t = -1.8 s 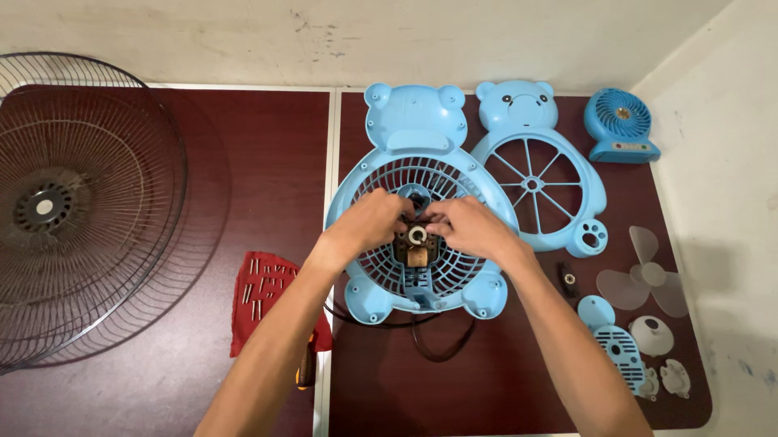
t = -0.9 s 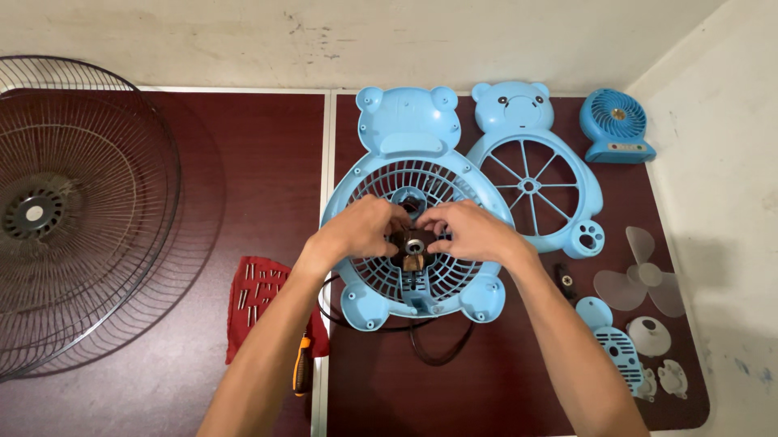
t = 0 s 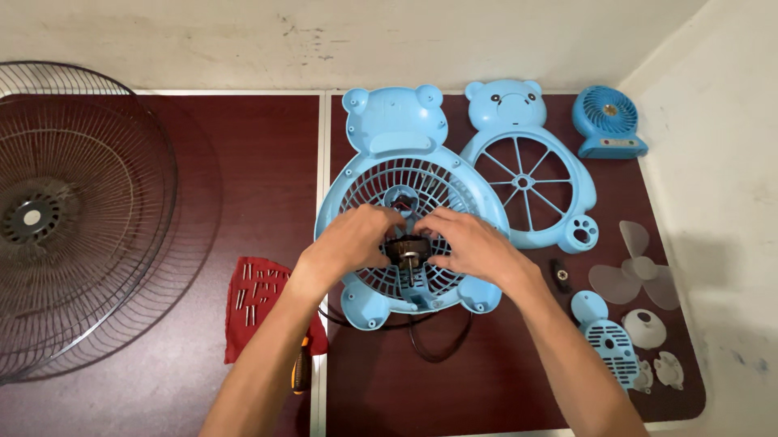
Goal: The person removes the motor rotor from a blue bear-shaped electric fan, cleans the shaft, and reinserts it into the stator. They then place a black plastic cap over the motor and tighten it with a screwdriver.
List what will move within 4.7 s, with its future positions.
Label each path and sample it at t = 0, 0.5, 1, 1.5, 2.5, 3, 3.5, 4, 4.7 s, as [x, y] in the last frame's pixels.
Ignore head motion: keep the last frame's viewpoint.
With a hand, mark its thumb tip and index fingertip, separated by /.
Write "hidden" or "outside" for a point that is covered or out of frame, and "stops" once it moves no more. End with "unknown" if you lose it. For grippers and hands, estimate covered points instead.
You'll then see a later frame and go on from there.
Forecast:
black motor end cap: [560, 276] [560, 276] [560, 276] [560, 270] [577, 277] [459, 261] [433, 272] [426, 284] [420, 279]
left hand: [381, 262]/[400, 228] [495, 284]/[504, 266] [608, 332]/[621, 316] [567, 267]/[578, 246] [591, 285]/[601, 261] [442, 267]/[449, 249] [380, 259]/[394, 232] [396, 260]/[398, 243] [389, 254]/[400, 235]
right hand: [433, 267]/[420, 231] [522, 266]/[531, 248] [618, 312]/[626, 294] [589, 286]/[602, 269] [615, 285]/[606, 272] [483, 273]/[480, 259] [448, 274]/[444, 264] [439, 281]/[439, 271] [428, 284]/[426, 273]

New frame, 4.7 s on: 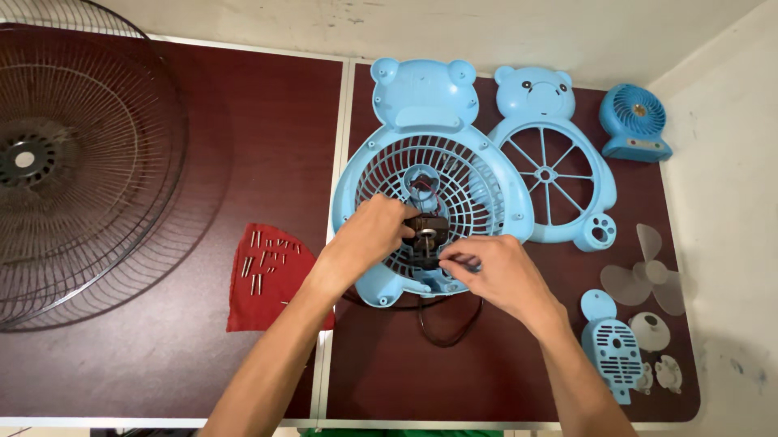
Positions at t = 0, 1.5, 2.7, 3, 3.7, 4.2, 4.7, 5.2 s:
black motor end cap: [429, 261] [429, 228] [429, 220] [431, 225] [430, 232] [428, 232] [427, 220] [429, 214]
left hand: [403, 231]/[417, 213] [409, 221]/[417, 207] [413, 236]/[421, 211] [413, 240]/[420, 211] [414, 245]/[419, 214] [411, 247]/[418, 212] [408, 227]/[414, 211] [409, 220]/[412, 191]
right hand: [443, 266]/[442, 254] [446, 243]/[446, 234] [447, 233]/[441, 206] [447, 249]/[440, 204] [444, 241]/[445, 215] [443, 245]/[440, 203] [442, 225]/[435, 198] [449, 221]/[439, 195]

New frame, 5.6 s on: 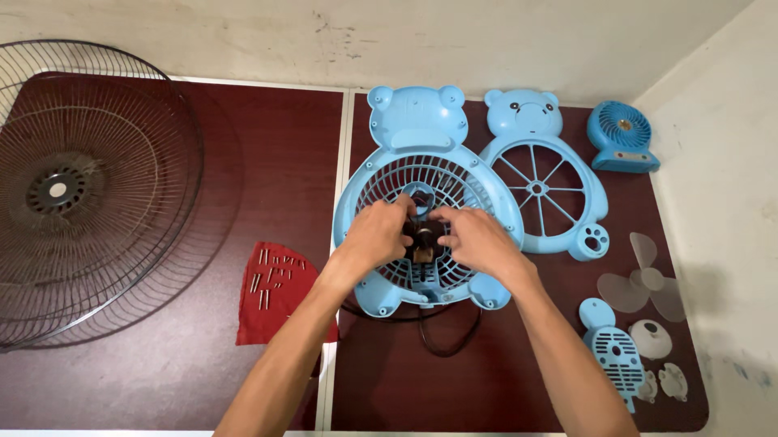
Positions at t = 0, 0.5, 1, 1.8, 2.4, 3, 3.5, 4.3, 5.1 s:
long silver screw: [261, 300] [261, 300] [261, 300] [261, 300] [261, 300] [256, 300] [283, 294] [459, 267] [444, 250]
left hand: [406, 241]/[408, 211] [407, 248]/[411, 223] [402, 239]/[409, 211] [233, 312]/[237, 298] [241, 308]/[236, 304] [245, 305]/[237, 305] [263, 303]/[262, 293] [414, 259]/[419, 239] [430, 239]/[428, 225]
right hand: [444, 244]/[435, 220] [437, 253]/[428, 216] [444, 254]/[438, 215] [305, 327]/[295, 307] [258, 304]/[254, 292] [252, 300]/[248, 286] [278, 300]/[271, 282] [463, 274]/[465, 262] [449, 251]/[451, 243]

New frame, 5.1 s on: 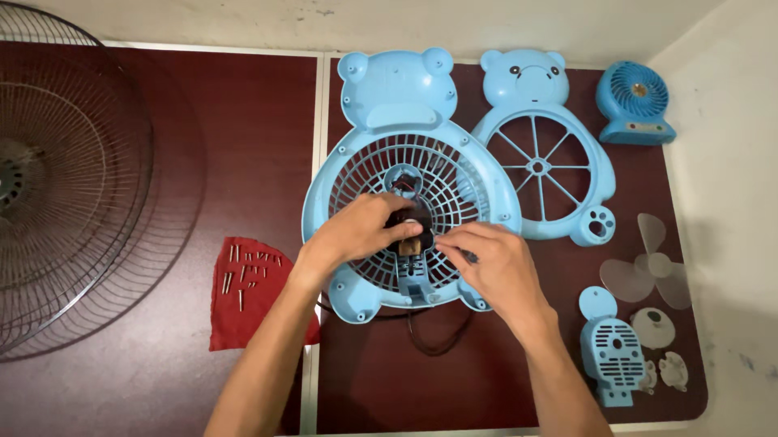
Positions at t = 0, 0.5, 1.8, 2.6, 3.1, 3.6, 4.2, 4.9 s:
left hand: [418, 230]/[416, 212] [396, 234]/[410, 203] [400, 238]/[416, 207] stops
right hand: [439, 246]/[441, 238] [434, 248]/[436, 241] [428, 245]/[432, 235] [428, 244]/[431, 236] [425, 238]/[441, 237] [428, 236]/[445, 240] [431, 244]/[437, 234] [433, 239]/[433, 235]

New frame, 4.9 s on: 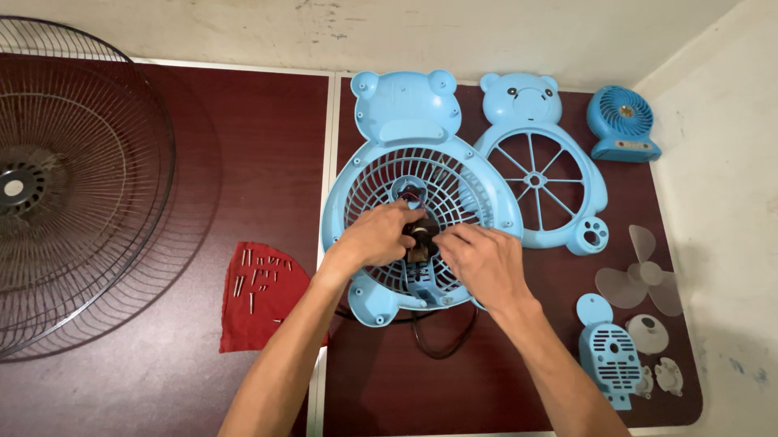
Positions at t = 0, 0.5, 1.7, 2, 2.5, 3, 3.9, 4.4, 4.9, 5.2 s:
long silver screw: [252, 302] [252, 302] hidden hidden [240, 307] [245, 303] [334, 305] [419, 272] [413, 256] [405, 248]
left hand: [410, 244]/[423, 213] [411, 244]/[423, 214] [353, 245]/[362, 227] [257, 288]/[260, 275] [234, 314]/[226, 312] [236, 309]/[230, 309] [319, 313]/[315, 301] [386, 268]/[388, 251] [379, 252]/[396, 210] [384, 240]/[394, 222]
right hand: [441, 246]/[440, 242] [439, 243]/[443, 241] [411, 275]/[413, 258] [329, 315]/[329, 303] [249, 341]/[244, 329] [257, 324]/[252, 313] [339, 312]/[332, 295] [429, 284]/[432, 270] [422, 270]/[425, 258] [410, 260]/[414, 250]

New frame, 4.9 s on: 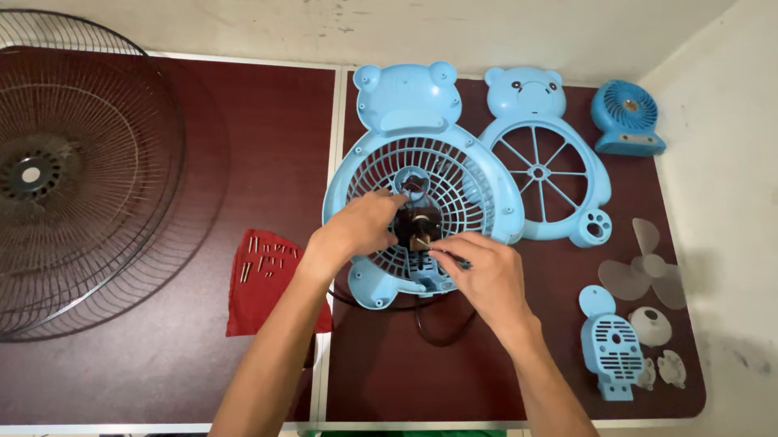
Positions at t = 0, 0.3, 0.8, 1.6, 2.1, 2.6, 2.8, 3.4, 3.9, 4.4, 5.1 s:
dark fan motor with copper coil: [419, 231] [420, 226] [415, 226] [410, 228] [409, 225] stops
long silver screw: [423, 243] [414, 235] [407, 235] [404, 241] hidden hidden hidden hidden hidden hidden hidden
left hand: [389, 240]/[406, 200] [395, 228]/[404, 211] stops
right hand: [432, 255]/[436, 243] [421, 245]/[425, 235] [414, 243]/[416, 234] [409, 248]/[414, 240] [411, 244]/[411, 235] [410, 248]/[411, 238] [408, 240]/[417, 236] [407, 238]/[416, 232] [408, 243]/[415, 233] [407, 245]/[412, 236] [406, 238]/[411, 231]

